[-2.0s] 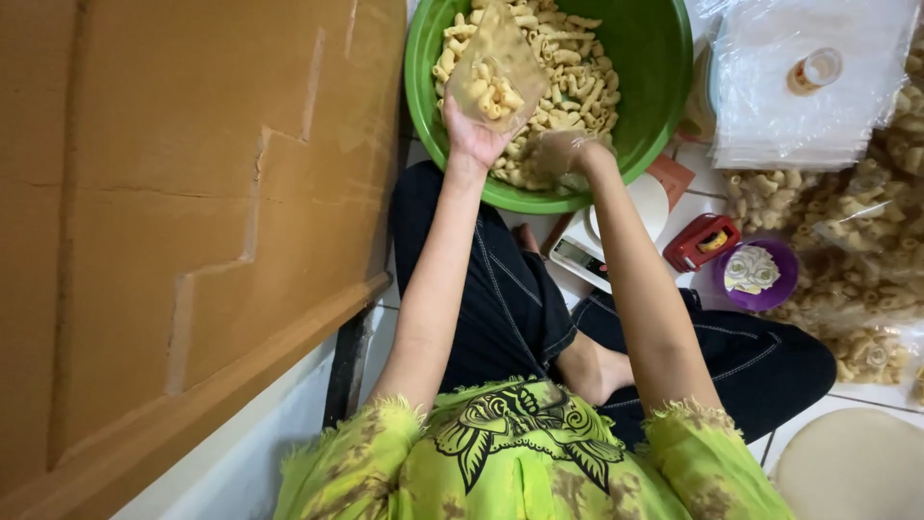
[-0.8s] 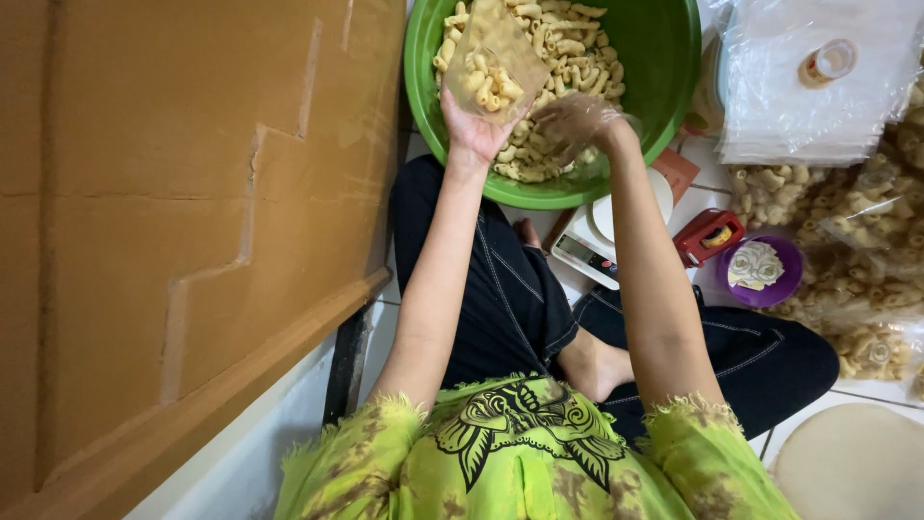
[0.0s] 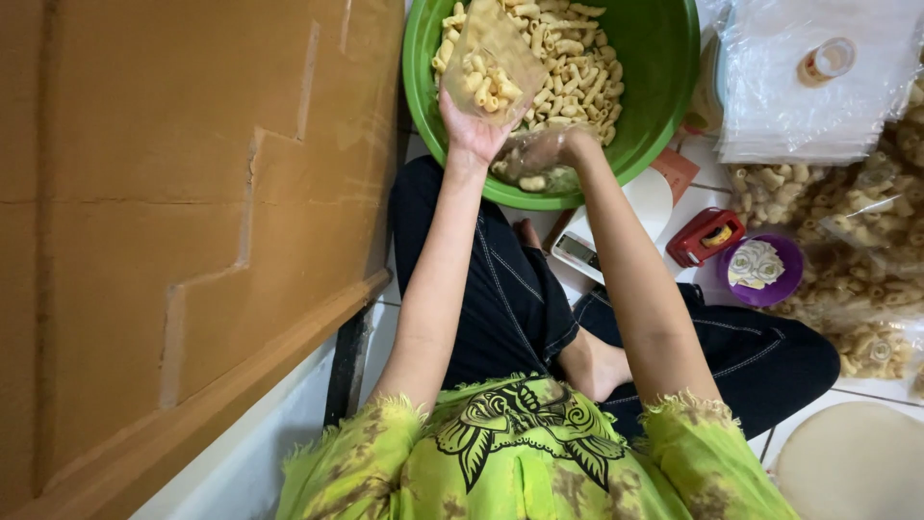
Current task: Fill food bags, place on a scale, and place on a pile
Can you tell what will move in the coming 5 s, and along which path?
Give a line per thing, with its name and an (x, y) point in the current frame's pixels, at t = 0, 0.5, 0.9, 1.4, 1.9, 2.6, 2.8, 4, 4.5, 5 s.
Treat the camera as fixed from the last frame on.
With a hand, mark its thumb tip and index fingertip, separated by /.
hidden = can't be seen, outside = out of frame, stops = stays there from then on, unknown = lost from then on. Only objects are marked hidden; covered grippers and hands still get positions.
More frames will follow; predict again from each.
handful of macaroni snacks: hidden (539, 130) (564, 105) (526, 21) hidden hidden hidden hidden hidden hidden
left hand: (441, 80)/(488, 52) (432, 80)/(474, 58) (433, 77)/(479, 56) (447, 67)/(486, 50) (443, 76)/(485, 33) (441, 84)/(489, 53) (439, 75)/(485, 48) (448, 68)/(487, 44) (445, 74)/(509, 65) (443, 73)/(506, 56)
right hand: (508, 173)/(502, 150) (535, 123)/(521, 114) (561, 67)/(545, 91) outside (576, 27)/(569, 37) (519, 165)/(507, 153) (547, 144)/(518, 136) (557, 82)/(557, 76) (489, 68)/(467, 18) (574, 140)/(545, 112)

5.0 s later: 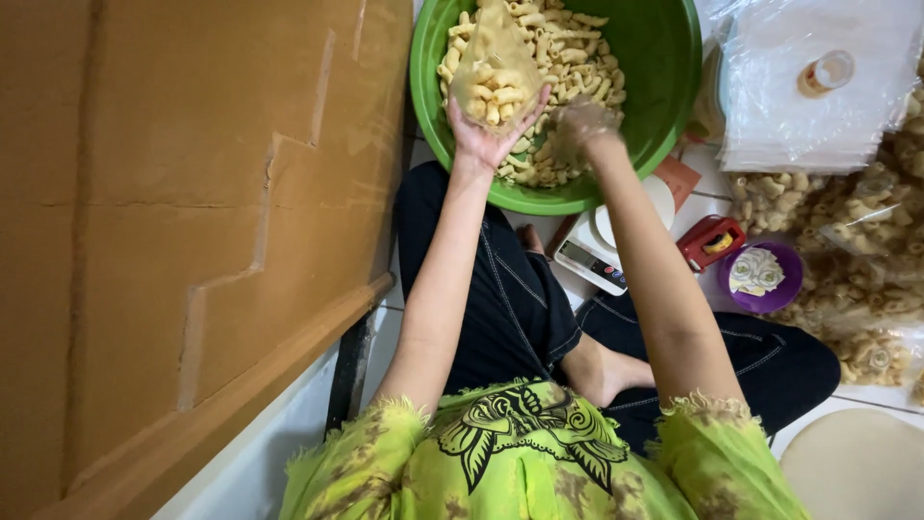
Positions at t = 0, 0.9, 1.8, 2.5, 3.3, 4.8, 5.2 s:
clear plastic bag of macaroni snacks: (497, 79) (501, 78) (499, 78) (498, 78) (504, 76) (712, 274) (713, 300)
left hand: (449, 79)/(511, 63) (457, 74)/(505, 64) (452, 77)/(507, 58) (455, 78)/(509, 60) (456, 70)/(512, 53) (674, 244)/(686, 233) (696, 286)/(707, 220)
right hand: (578, 146)/(549, 118) (550, 74)/(527, 41) (544, 157)/(541, 145) (542, 152)/(535, 148) (552, 53)/outside (787, 293)/(815, 256) (760, 289)/(766, 287)

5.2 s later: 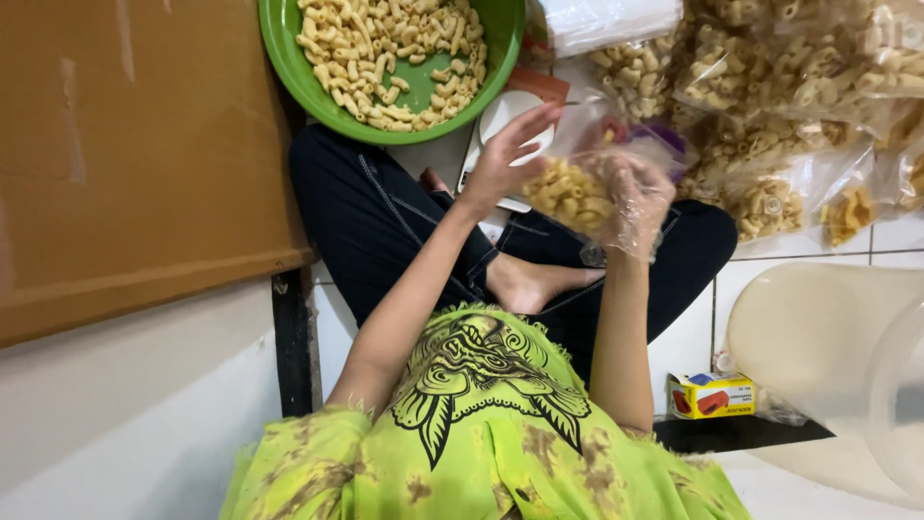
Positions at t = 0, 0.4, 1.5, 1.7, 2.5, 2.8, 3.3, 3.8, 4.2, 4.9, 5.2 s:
clear plastic bag of macaroni snacks: (580, 181) (564, 191) (523, 118) (525, 119) (524, 120) (525, 119) (523, 122) (519, 124) (582, 141) (517, 163) (518, 166)
left hand: (553, 167)/(551, 107) (489, 109)/(487, 109) (480, 122)/(468, 118) (485, 124)/(463, 113) (482, 125)/(465, 117) (479, 125)/(471, 121) (480, 125)/(468, 115) (477, 126)/(461, 120) (475, 132)/(485, 123) (492, 143)/(503, 135) (492, 148)/(506, 141)
right hand: (613, 156)/(618, 153) (608, 158)/(601, 157) (564, 79)/(572, 82) (566, 79)/(570, 80) (565, 81)/(568, 79) (567, 80)/(566, 80) (567, 89)/(564, 92) (567, 92)/(564, 93) (630, 119)/(622, 120) (561, 160)/(583, 129) (573, 156)/(602, 134)

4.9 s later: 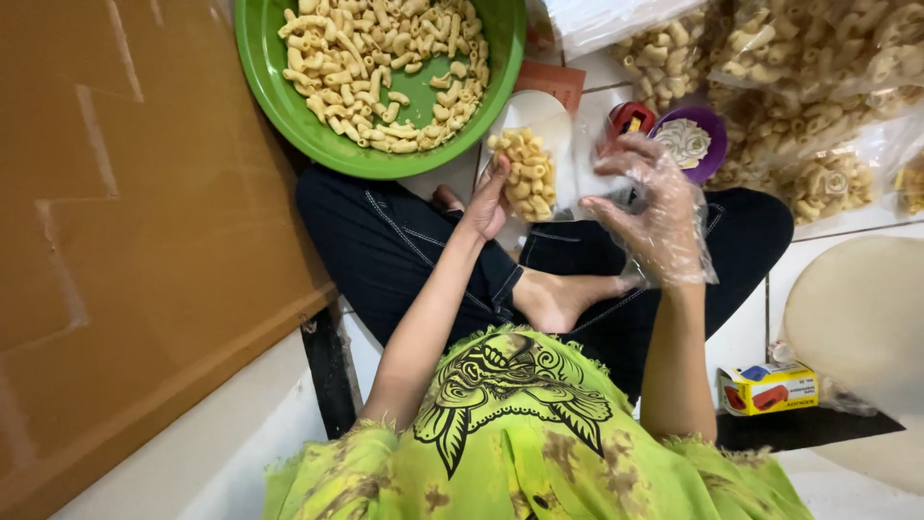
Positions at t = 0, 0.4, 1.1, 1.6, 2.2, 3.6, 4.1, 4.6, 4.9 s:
clear plastic bag of macaroni snacks: (534, 173) (535, 177) (547, 184) (547, 184) (533, 182) (543, 168) (552, 165) (540, 167) (541, 162)
small white logo label: hidden hidden hidden hidden hidden (609, 160) (563, 166) (549, 189) (540, 183)
left hand: (504, 157)/(516, 143) (506, 163)/(520, 149) (517, 156)/(534, 143) (502, 141)/(545, 143) (504, 136)/(537, 141) (512, 149)/(527, 140) (547, 195)/(539, 146) (545, 192)/(539, 151) (528, 180)/(525, 155)
right hand: (582, 198)/(605, 162) (596, 183)/(628, 154) (603, 198)/(588, 176) (600, 201)/(587, 147) (698, 146)/(706, 130) (612, 164)/(609, 155) (566, 163)/(572, 154) (555, 183)/(555, 184) (799, 159)/(738, 97)

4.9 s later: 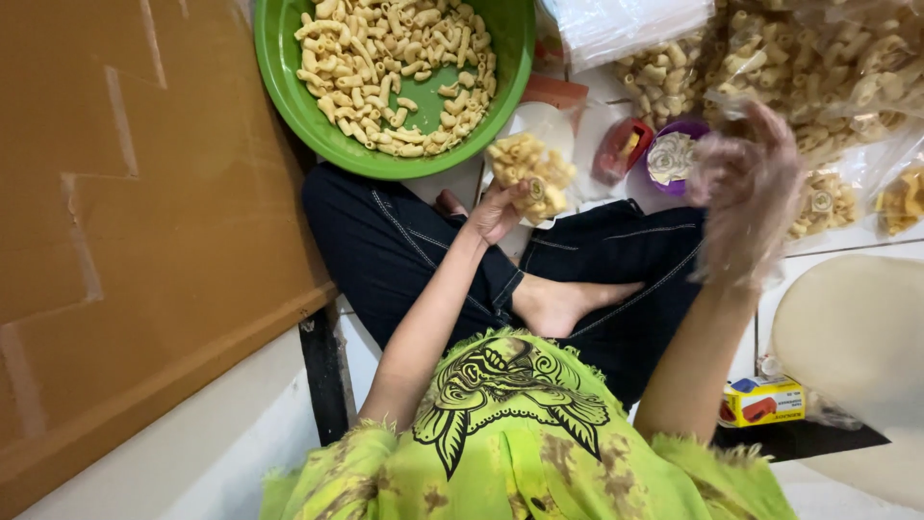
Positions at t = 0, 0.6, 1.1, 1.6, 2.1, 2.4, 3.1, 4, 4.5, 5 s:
clear plastic bag of macaroni snacks: (537, 170) (542, 200) (523, 196) (526, 201) (529, 202) stops
small white logo label: (536, 191) (527, 203) (519, 213) stops
left hand: (524, 187)/(522, 163) (500, 199)/(489, 159) (510, 137)/(504, 135) (499, 141)/(502, 131) (488, 148)/(497, 146) (492, 150)/(497, 153) (499, 154)/(501, 141) (498, 157)/(500, 163) (499, 173)/(492, 169) (502, 162)/(503, 151)
right hand: (777, 163)/(722, 109) (579, 174)/(587, 167) (565, 141)/(570, 140) (563, 141)/(565, 130) (565, 152)/(560, 144) (568, 150)/(561, 150) (562, 154)/(560, 140) (567, 154)/(567, 158) (566, 160)/(569, 161) (562, 160)/(560, 147)

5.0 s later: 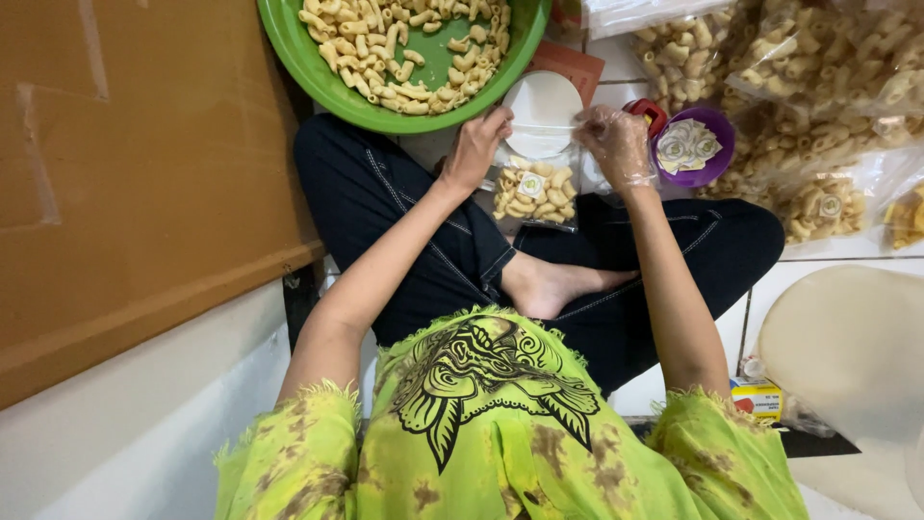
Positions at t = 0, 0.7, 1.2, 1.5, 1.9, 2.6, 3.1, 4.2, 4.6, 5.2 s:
clear plastic bag of macaroni snacks: (536, 183) (537, 183) (537, 183) (538, 183) (537, 183) (550, 183) (569, 177) (759, 178) (750, 175) (747, 171)
red tape dispenser: (645, 120) (645, 120) (645, 120) (645, 120) (645, 120) (645, 120) (645, 120) (626, 128) stops
small white logo label: (531, 185) (533, 180) (533, 180) (533, 180) (532, 179) (532, 193) hidden (755, 205) (747, 202) (747, 202)
left hand: (513, 130)/(515, 119) (508, 132)/(508, 139) (518, 137)/(506, 133) (514, 141)/(512, 139) (512, 145)/(510, 148) (559, 149)/(558, 154) (574, 149)/(565, 152) (620, 137)/(617, 140) (633, 135)/(619, 142) (619, 156)/(616, 165)
right hand: (576, 135)/(576, 120) (581, 137)/(577, 144) (572, 136)/(579, 127) (575, 137)/(577, 137) (578, 153)/(572, 150) (568, 148)/(570, 135) (584, 137)/(587, 131) (852, 168)/(826, 167) (839, 161)/(812, 165) (840, 158)/(810, 171)

